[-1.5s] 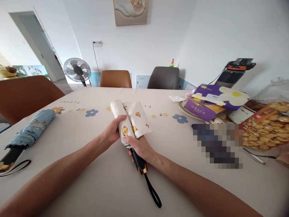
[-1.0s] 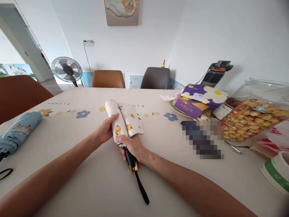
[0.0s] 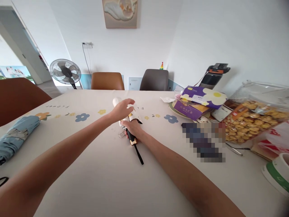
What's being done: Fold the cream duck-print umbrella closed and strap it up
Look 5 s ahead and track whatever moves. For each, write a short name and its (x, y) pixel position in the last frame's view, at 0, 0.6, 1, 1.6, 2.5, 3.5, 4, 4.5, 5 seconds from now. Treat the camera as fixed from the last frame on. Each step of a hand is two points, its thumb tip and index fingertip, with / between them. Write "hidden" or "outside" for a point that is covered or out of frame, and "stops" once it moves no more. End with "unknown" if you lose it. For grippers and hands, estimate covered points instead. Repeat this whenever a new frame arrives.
cream duck-print folding umbrella: (125, 119) (124, 117) (125, 117) (125, 116) (124, 115) (122, 118) (116, 121) (113, 123) (123, 118)
left hand: (133, 109)/(136, 104) (140, 116)/(140, 113) (130, 98)/(132, 100) (112, 113)/(113, 113) (115, 106)/(116, 111) (115, 110)/(115, 112) (105, 101)/(105, 106) (99, 101)/(102, 106) (123, 106)/(120, 109)
right hand: (121, 122)/(124, 122) (121, 124)/(125, 125) (121, 123)/(124, 125) (122, 118)/(125, 124) (122, 119)/(125, 124) (119, 122)/(121, 127) (114, 127)/(118, 130) (109, 127)/(112, 131) (116, 125)/(118, 127)

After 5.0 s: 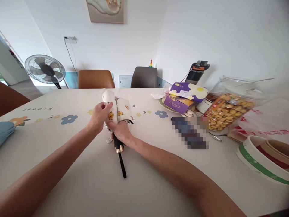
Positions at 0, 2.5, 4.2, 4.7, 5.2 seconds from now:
cream duck-print folding umbrella: (114, 116) (108, 124) (110, 122) (103, 126) (110, 122)
left hand: (114, 104)/(111, 107) (104, 108)/(110, 113) (96, 105)/(97, 99) (94, 106)/(100, 104) (94, 105)/(96, 104)
right hand: (108, 124)/(110, 126) (112, 141)/(113, 137) (109, 129)/(113, 128) (104, 138)/(106, 134) (107, 129)/(113, 130)

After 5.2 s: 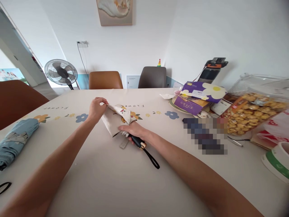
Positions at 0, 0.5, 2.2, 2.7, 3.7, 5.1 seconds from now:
cream duck-print folding umbrella: (120, 121) (121, 122) (120, 125) (118, 127) (113, 128) (120, 124)
left hand: (105, 105)/(108, 104) (113, 110)/(118, 113) (110, 114)/(114, 118) (106, 117)/(113, 122) (111, 115)/(118, 116) (125, 121)/(120, 123)

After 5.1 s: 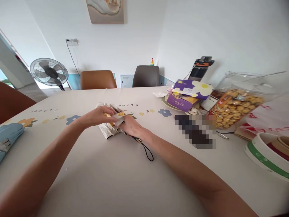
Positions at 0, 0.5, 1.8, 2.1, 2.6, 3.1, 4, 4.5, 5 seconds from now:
cream duck-print folding umbrella: (113, 124) (118, 117) (119, 109) (113, 110) (113, 113) (106, 109) (109, 115) (122, 129) (128, 132)
right hand: (116, 127)/(120, 122) (121, 116)/(123, 122) (116, 114)/(123, 113) (111, 119)/(118, 117) (109, 119)/(114, 119) (103, 117)/(108, 123) (113, 110)/(107, 129) (124, 90)/(120, 100) (132, 86)/(134, 95)

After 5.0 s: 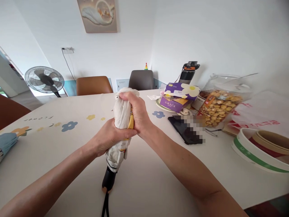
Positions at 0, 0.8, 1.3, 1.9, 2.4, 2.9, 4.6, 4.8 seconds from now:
cream duck-print folding umbrella: (120, 134) (127, 126) (124, 119) (129, 120) (127, 120) (129, 117) (109, 109) (102, 106)
left hand: (136, 131)/(133, 127) (133, 129)/(135, 133) (133, 125)/(129, 122) (130, 122)/(135, 127) (124, 121)/(136, 124) (125, 116)/(121, 106) (118, 117)/(119, 116) (110, 111)/(113, 110)
right hand: (121, 92)/(123, 100) (142, 80)/(130, 88) (131, 88)/(126, 94) (138, 83)/(133, 91) (133, 83)/(126, 94) (138, 82)/(132, 91) (126, 89)/(125, 89) (119, 110)/(119, 102)

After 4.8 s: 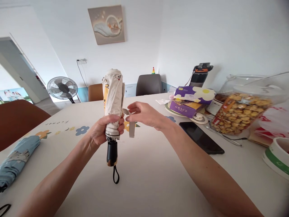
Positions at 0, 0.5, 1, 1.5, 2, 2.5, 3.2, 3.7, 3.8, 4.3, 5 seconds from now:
cream duck-print folding umbrella: (113, 113) (111, 112) (111, 112) (113, 109) (121, 117) (125, 128) (133, 135) (133, 136) (133, 136) (123, 118) (116, 118)
left hand: (120, 118)/(123, 117) (117, 118)/(120, 116) (118, 118)/(116, 118) (119, 118)/(113, 112) (116, 119)/(115, 116) (122, 127)/(125, 121) (128, 136)/(138, 127) (130, 139)/(134, 132) (129, 139)/(133, 131) (124, 119)/(128, 124) (116, 112)/(123, 121)
right hand: (129, 117)/(129, 109) (134, 114)/(138, 119) (136, 108)/(140, 117) (125, 117)/(125, 126) (121, 120)/(122, 126) (131, 117)/(128, 121) (134, 126)/(137, 128) (134, 127)/(134, 129) (134, 125)/(133, 124) (140, 108)/(139, 110) (127, 119)/(128, 124)

